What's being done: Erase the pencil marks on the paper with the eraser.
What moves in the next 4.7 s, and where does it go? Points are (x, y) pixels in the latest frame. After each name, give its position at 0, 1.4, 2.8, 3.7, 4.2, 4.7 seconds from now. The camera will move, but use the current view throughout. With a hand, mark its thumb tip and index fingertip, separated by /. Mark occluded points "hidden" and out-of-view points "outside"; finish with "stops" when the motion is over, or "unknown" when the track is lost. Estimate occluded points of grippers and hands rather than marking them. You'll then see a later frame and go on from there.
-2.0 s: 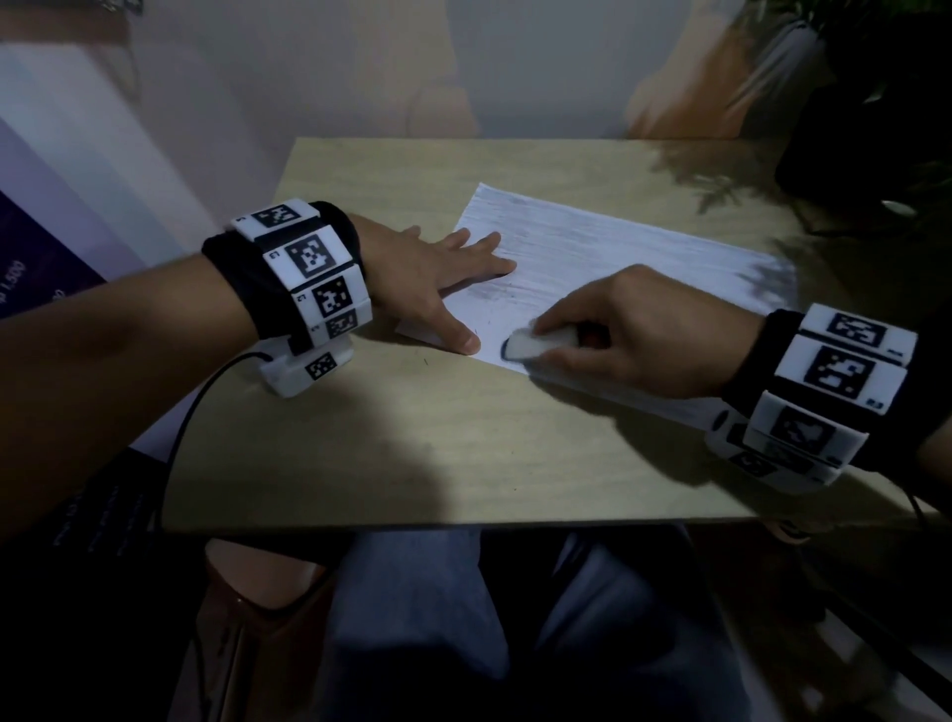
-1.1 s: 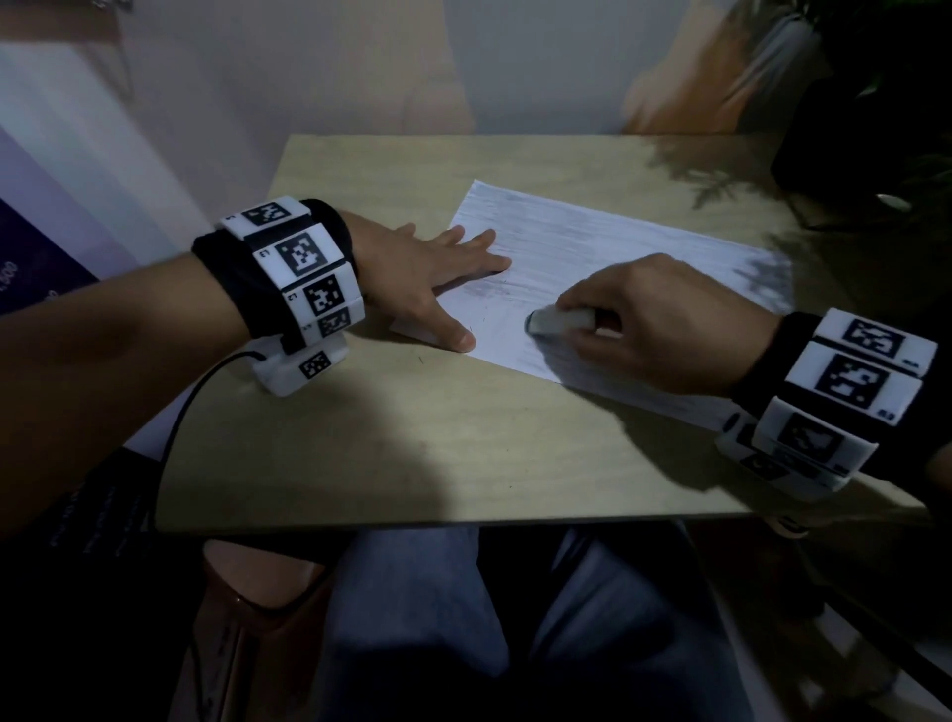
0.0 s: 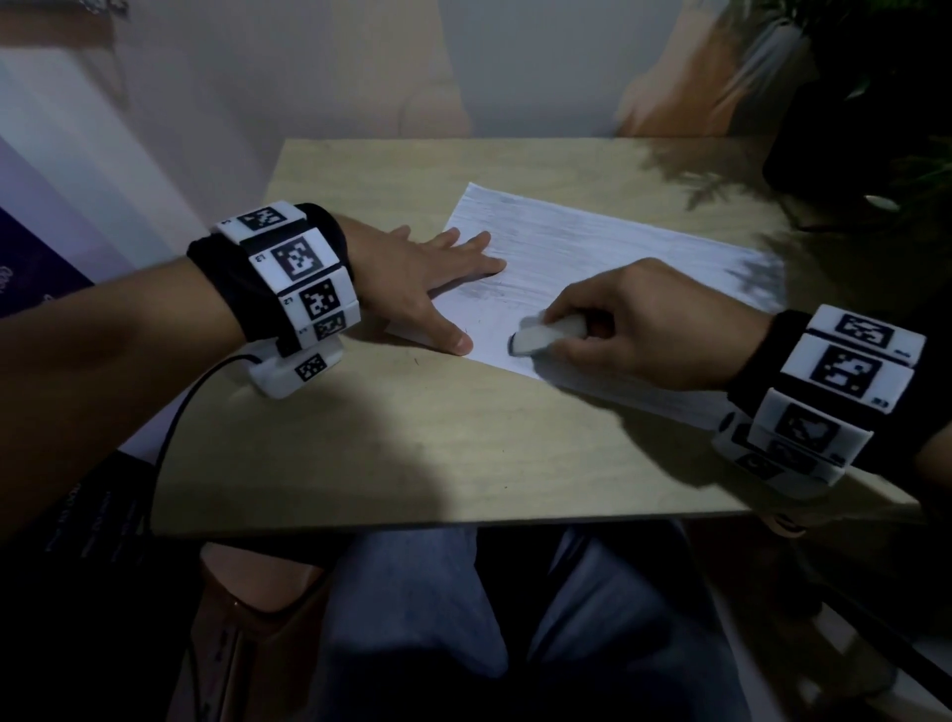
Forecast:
white eraser: (546, 333) (552, 321) (554, 314) (544, 321) (534, 278) (529, 328)
right hand: (547, 337)/(546, 326) (528, 330)/(558, 329) (529, 320)/(564, 319) (531, 334)/(549, 319) (540, 291)/(522, 263) (529, 334)/(542, 310)

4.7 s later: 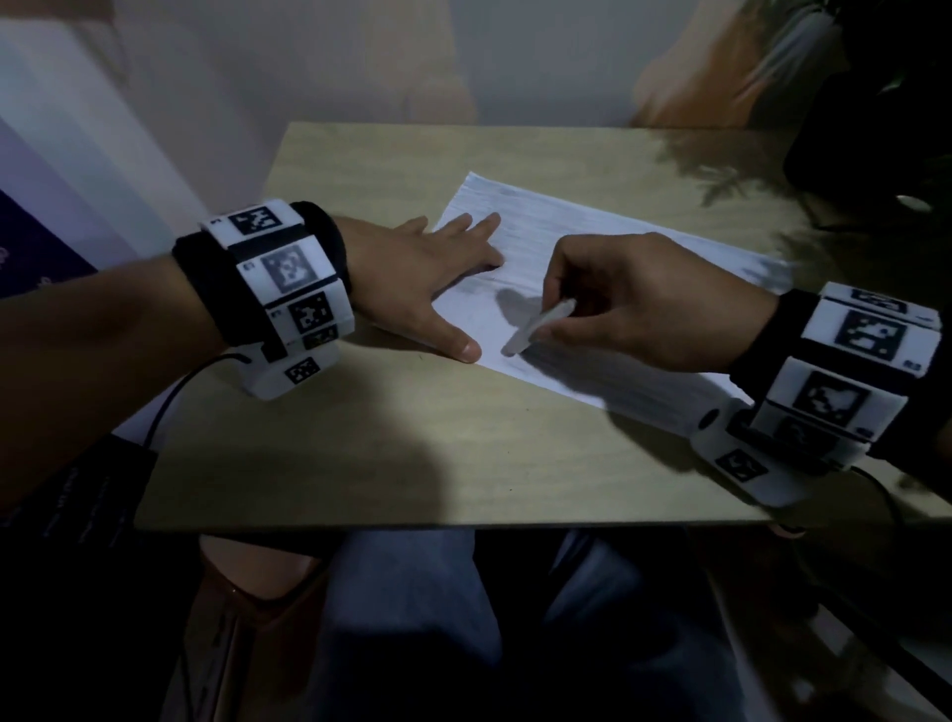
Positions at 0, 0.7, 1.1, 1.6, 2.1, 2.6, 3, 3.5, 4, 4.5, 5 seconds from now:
white eraser: (538, 326) (549, 303) (526, 332) (554, 313) (543, 309) (534, 345) (545, 329) (526, 355) (523, 338) (536, 332) (529, 357)
left hand: (480, 354)/(502, 254) (486, 352)/(520, 271) stops
right hand: (539, 332)/(553, 307) (536, 303)/(554, 308) (535, 312)/(535, 315) (530, 327)/(558, 316) (535, 304)/(546, 296) (531, 342)/(521, 328) (545, 318)/(545, 328) (527, 352)/(530, 351) (518, 338)/(529, 338) (536, 322)/(535, 329) (535, 354)/(526, 348)

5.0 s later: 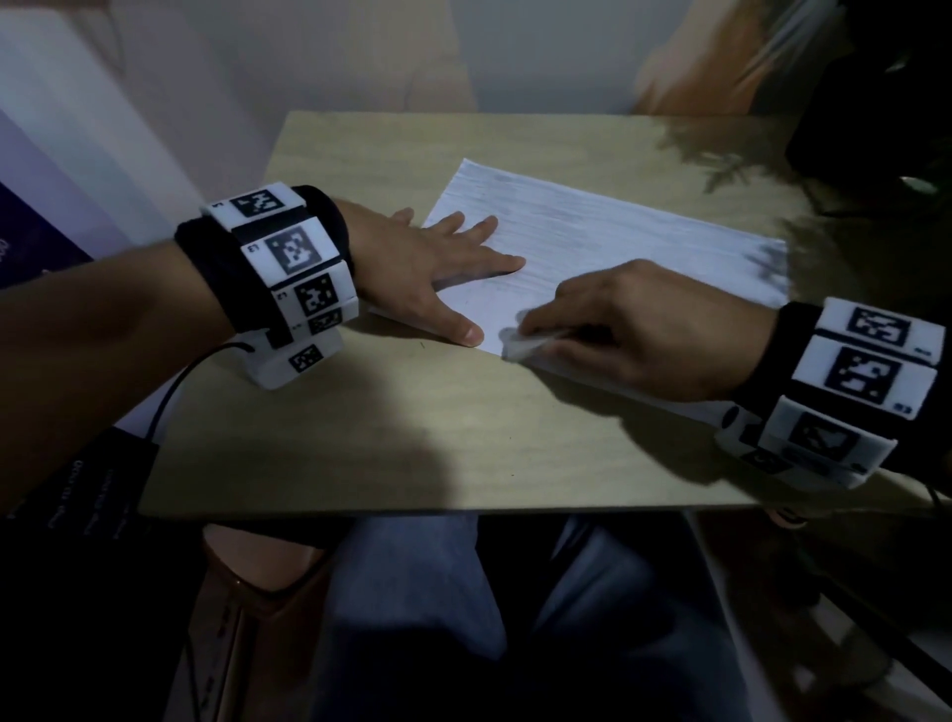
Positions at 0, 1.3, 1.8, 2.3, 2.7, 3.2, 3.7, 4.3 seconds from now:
white eraser: (531, 342) (544, 350) (561, 303) (544, 329) (538, 317) (542, 318) (560, 316) (516, 344)
right hand: (537, 338)/(528, 334) (550, 337)/(531, 335) (560, 297)/(553, 302) (547, 315)/(537, 318) (542, 302)/(525, 308) (541, 310)/(532, 314) (567, 308)/(544, 307) (520, 335)/(498, 332)

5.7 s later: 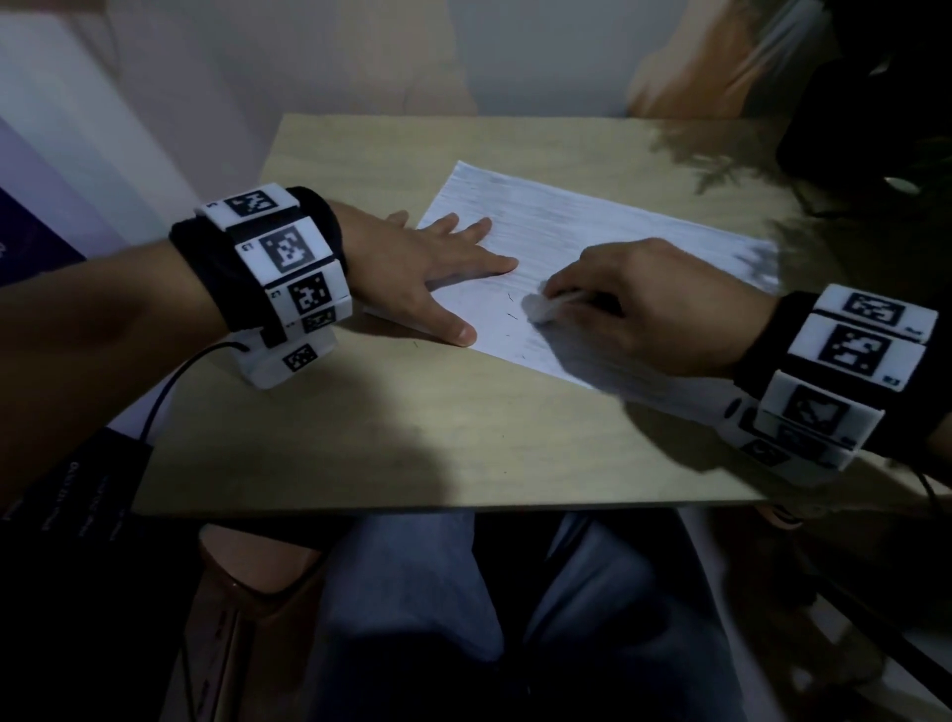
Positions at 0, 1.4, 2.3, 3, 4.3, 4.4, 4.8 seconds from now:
white eraser: (558, 307) (543, 347) (553, 321) (571, 307) (552, 317) (549, 329) (570, 295)
left hand: (477, 338)/(511, 259) (477, 339)/(512, 261) (478, 336)/(527, 271) (485, 336)/(527, 269) (482, 321)/(520, 263) stops
right hand: (548, 302)/(543, 301) (551, 335)/(529, 331) (563, 324)/(557, 304) (558, 321)/(580, 301) (546, 326)/(553, 308) (546, 335)/(552, 317) (549, 306)/(570, 289)

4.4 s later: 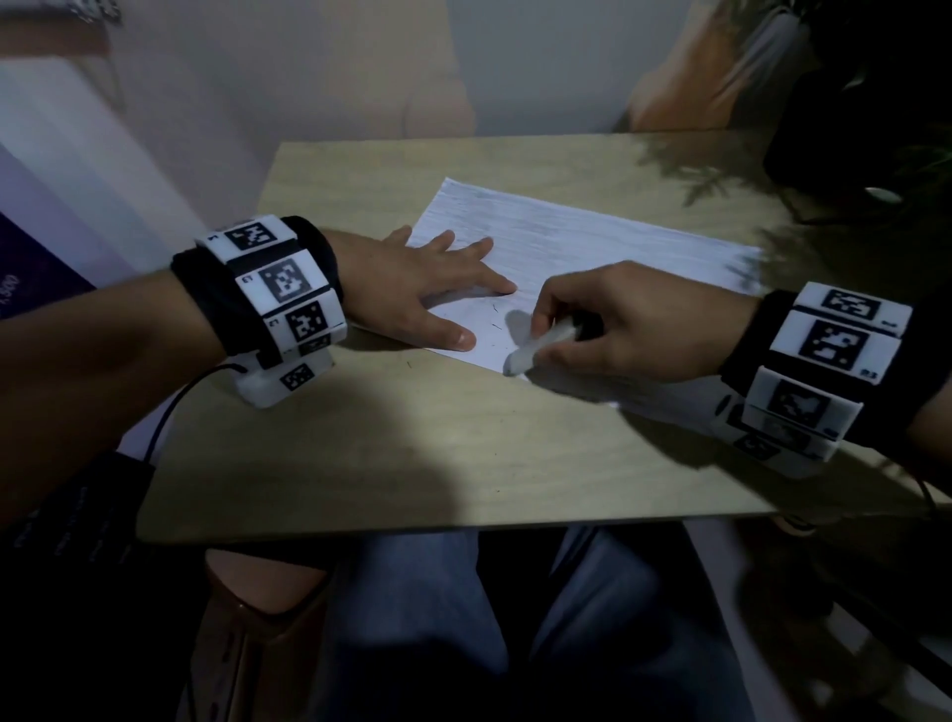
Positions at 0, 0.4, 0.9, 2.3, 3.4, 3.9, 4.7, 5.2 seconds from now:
white eraser: (538, 347) (559, 312) (545, 339) (543, 358) (544, 344) (544, 319) (545, 349) (535, 317)
right hand: (535, 353)/(543, 334) (538, 325)/(559, 306) (534, 350)/(549, 329) (537, 363)/(548, 346) (534, 345)/(548, 333) (533, 317)/(546, 315) (539, 341)/(536, 337) (520, 319)/(523, 316)

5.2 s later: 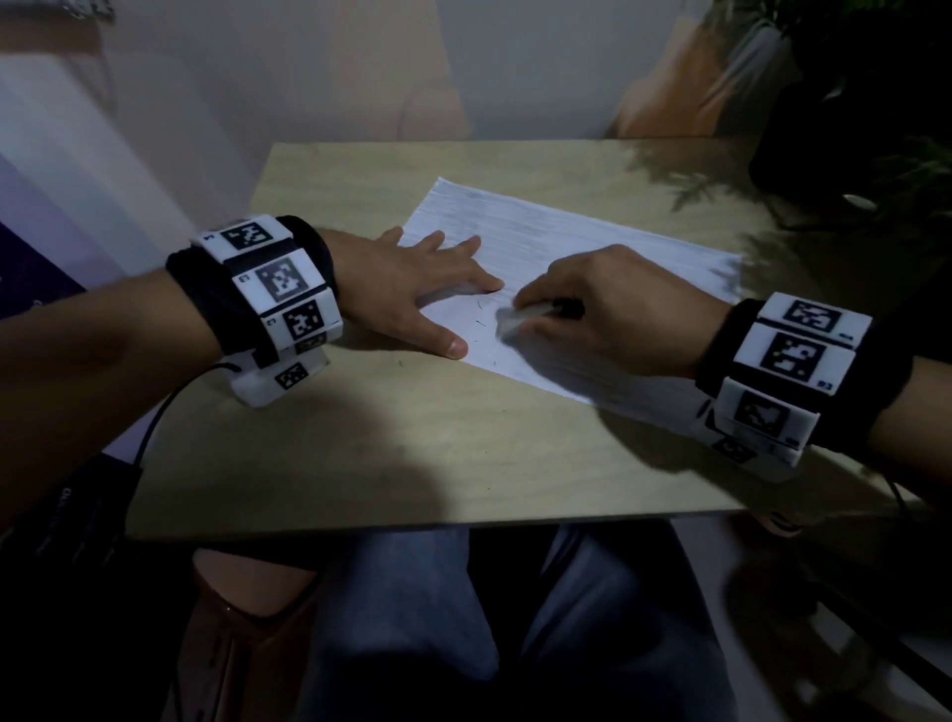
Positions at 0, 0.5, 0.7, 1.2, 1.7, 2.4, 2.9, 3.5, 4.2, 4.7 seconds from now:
white eraser: (525, 317) (531, 329) (531, 329) (528, 345) (545, 314) (532, 356) (550, 315) (555, 303) (537, 309) (537, 332)
right hand: (511, 319)/(514, 316) (524, 333)/(524, 319) (534, 335)/(534, 310) (531, 346)/(540, 334) (541, 314)/(544, 311) (538, 356)/(539, 346) (543, 321)/(554, 314) (544, 311)/(555, 296) (523, 308)/(543, 308) (536, 326)/(543, 322)

